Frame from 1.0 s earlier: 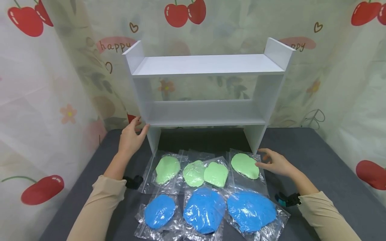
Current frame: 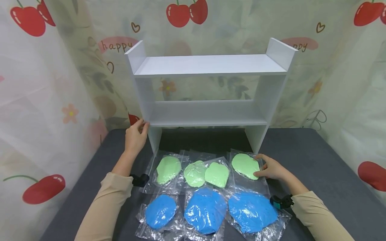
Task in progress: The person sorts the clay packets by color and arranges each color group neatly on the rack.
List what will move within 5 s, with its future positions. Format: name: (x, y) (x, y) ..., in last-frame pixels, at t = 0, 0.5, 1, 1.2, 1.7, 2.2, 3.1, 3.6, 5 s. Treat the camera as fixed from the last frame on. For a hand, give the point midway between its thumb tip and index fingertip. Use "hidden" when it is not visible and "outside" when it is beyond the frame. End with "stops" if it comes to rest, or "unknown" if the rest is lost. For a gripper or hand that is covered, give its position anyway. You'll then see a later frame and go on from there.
green clay packet: (245, 167) (244, 164) (240, 161) (238, 157) (229, 149) (215, 140) (190, 95) (179, 67) (162, 64)
right hand: (251, 164) (250, 162) (248, 156) (247, 154) (240, 146) (228, 136) (209, 95) (197, 70) (178, 65)

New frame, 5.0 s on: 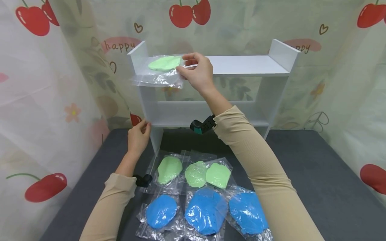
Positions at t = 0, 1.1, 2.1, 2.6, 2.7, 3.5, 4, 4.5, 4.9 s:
right hand: (180, 65) (191, 94) (214, 154) (216, 159) (217, 159) (216, 162) (216, 166) (218, 167) (220, 166)

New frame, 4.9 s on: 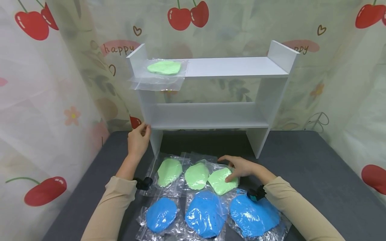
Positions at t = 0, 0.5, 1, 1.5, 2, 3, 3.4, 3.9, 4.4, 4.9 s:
green clay packet: (223, 181) (224, 181) (224, 181) (224, 174) (223, 167) (223, 151) (225, 139) (224, 120) (222, 101) (221, 79)
right hand: (220, 168) (222, 168) (224, 170) (226, 162) (227, 155) (231, 140) (235, 130) (236, 115) (237, 97) (236, 78)

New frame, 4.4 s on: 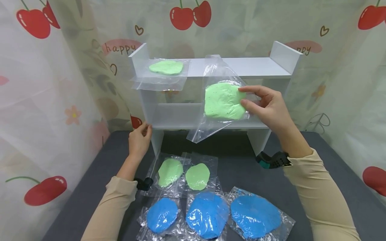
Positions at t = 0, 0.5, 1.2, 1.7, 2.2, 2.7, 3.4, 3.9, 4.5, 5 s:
green clay packet: (224, 101) (224, 80) (219, 63) (212, 66) (207, 64) (204, 64) stops
right hand: (239, 98) (238, 78) (232, 62) (224, 61) (219, 63) (214, 65) (222, 63) (226, 83) (218, 127) (216, 153)

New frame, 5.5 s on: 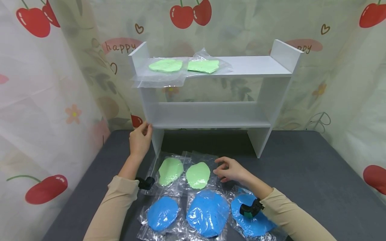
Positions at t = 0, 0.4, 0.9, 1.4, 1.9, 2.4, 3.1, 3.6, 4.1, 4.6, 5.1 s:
green clay packet: (198, 175) (198, 175) (198, 175) (198, 176) (200, 176) (204, 174) (207, 168) (208, 160) (208, 157) (211, 150) (216, 140)
right hand: (214, 165) (214, 170) (211, 172) (210, 174) (211, 173) (214, 167) (215, 163) (217, 156) (218, 152) (222, 146) (229, 138)

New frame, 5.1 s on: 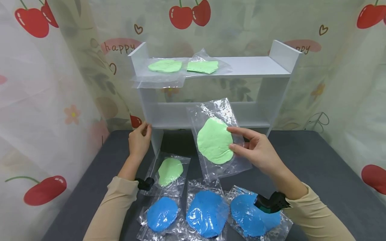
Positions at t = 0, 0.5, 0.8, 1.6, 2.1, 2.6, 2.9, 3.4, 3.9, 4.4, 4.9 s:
green clay packet: (215, 141) (223, 124) (228, 112) (241, 71) (245, 58) (240, 56) (237, 60) (234, 63) (231, 64) (234, 65) (234, 65)
right hand: (228, 138) (238, 123) (244, 112) (256, 74) (257, 61) (250, 59) (247, 63) (242, 65) (240, 64) (249, 63) (256, 77)

